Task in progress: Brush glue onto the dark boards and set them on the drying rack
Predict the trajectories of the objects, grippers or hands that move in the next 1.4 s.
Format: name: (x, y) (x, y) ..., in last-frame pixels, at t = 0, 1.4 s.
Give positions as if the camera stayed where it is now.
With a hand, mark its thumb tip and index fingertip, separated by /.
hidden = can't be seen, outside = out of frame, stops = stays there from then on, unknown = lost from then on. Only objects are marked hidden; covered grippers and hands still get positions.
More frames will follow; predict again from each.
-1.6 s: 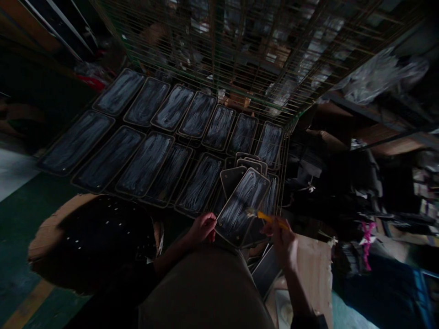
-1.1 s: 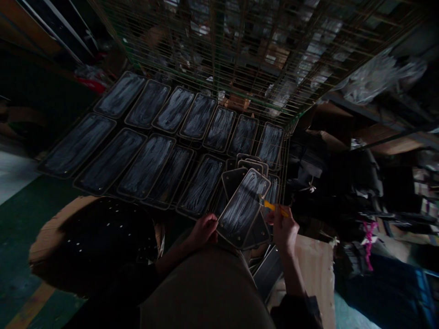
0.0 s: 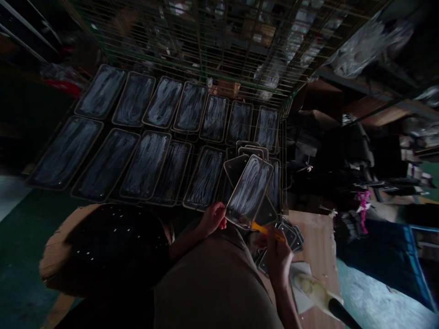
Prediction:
yellow-handled glue brush: (264, 230) (271, 199)
right hand: (269, 231)/(265, 231) (280, 204)/(271, 200)

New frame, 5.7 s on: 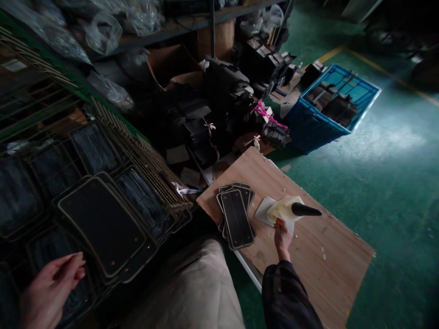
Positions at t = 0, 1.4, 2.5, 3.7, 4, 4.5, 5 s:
yellow-handled glue brush: (279, 222) (232, 202) (55, 201) (46, 242) (32, 199) (60, 275) (9, 211)
dark rounded rectangular board: (102, 224) (101, 226) (89, 230) (89, 232) (88, 233) (85, 230) (84, 232)
left hand: (91, 252)/(82, 256) (107, 274)/(111, 284) (87, 278)/(101, 283) (84, 280)/(92, 285) (78, 283)/(92, 284) (84, 282)/(92, 284) (82, 283)/(89, 286)
right hand: (277, 222)/(277, 220) (233, 213)/(235, 196) (59, 209)/(62, 202) (35, 237)/(52, 231) (28, 205)/(42, 198) (53, 277)/(68, 273) (4, 214)/(19, 207)

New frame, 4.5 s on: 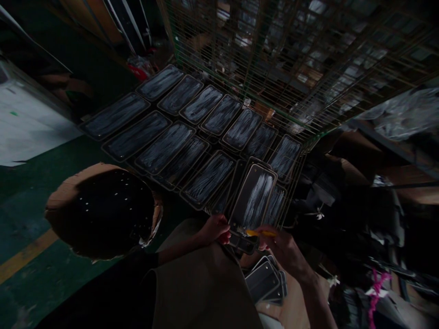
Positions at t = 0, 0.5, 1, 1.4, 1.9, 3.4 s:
yellow-handled glue brush: (258, 233) (274, 176) (256, 217) (264, 235) (280, 224) (263, 242)
right hand: (262, 235)/(255, 233) (276, 180)/(273, 176) (261, 220)/(255, 217) (269, 236)/(264, 233) (290, 228)/(286, 224) (273, 243)/(265, 238)

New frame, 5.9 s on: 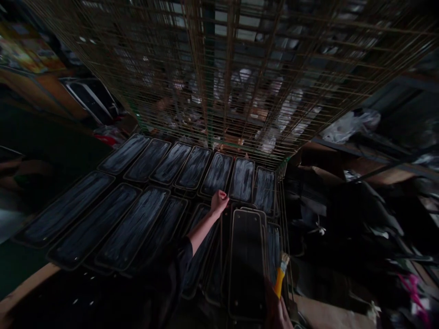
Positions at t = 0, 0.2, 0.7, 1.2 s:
yellow-handled glue brush: (280, 279) (283, 274) (268, 237) (277, 306)
left hand: (230, 197)/(227, 196) (224, 224)/(223, 223) (234, 305)/(225, 310) (234, 304)/(229, 310)
right hand: (275, 308)/(267, 282) (279, 304)/(271, 281) (270, 244)/(263, 234) (279, 312)/(268, 297)

